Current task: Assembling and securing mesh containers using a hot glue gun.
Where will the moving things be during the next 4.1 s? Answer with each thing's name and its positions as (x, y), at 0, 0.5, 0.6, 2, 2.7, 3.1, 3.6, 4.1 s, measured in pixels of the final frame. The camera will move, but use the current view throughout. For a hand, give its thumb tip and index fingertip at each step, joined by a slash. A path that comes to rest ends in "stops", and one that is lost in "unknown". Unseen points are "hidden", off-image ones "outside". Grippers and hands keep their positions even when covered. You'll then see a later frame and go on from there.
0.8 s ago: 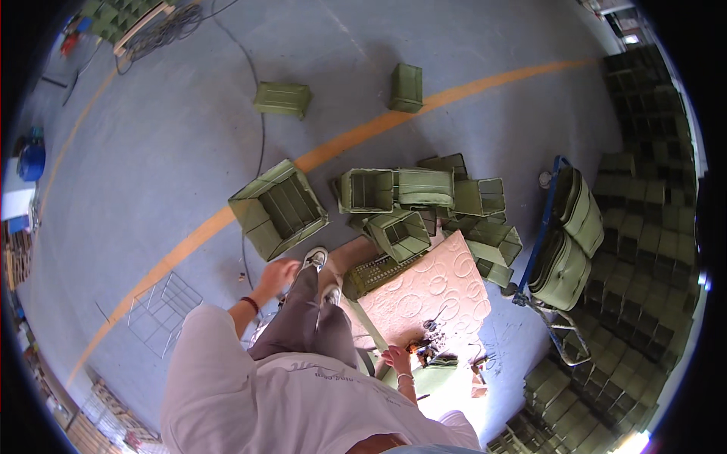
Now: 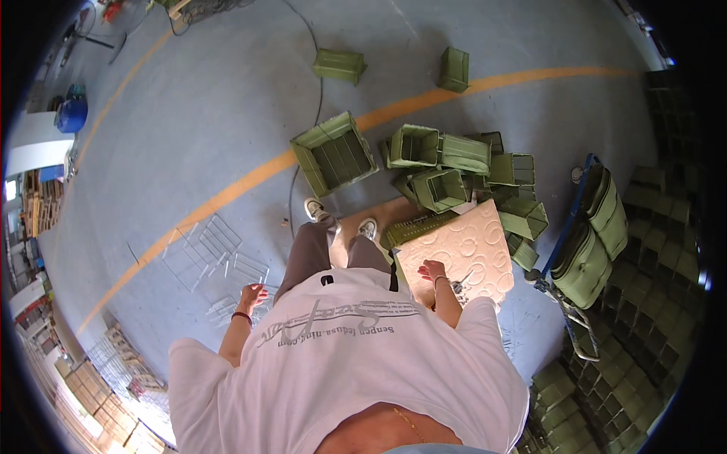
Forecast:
small green mesh container: (338, 65) (338, 65) (338, 65) (342, 68) (405, 49) (419, 110) (441, 124) (441, 124)
left hand: (261, 285)/(263, 286) (213, 208)/(214, 209) (199, 189)/(201, 190) (318, 50)/(315, 58) (398, 54)/(388, 53) (425, 53)/(419, 57) (451, 59)/(442, 62) (457, 61)/(453, 58)
right hand: (422, 258)/(420, 261) (383, 177)/(381, 179) (368, 181)/(367, 184) (264, 145)/(261, 151) (379, 62)/(391, 73) (407, 124)/(404, 121) (417, 132)/(410, 136) (359, 113)/(354, 121)

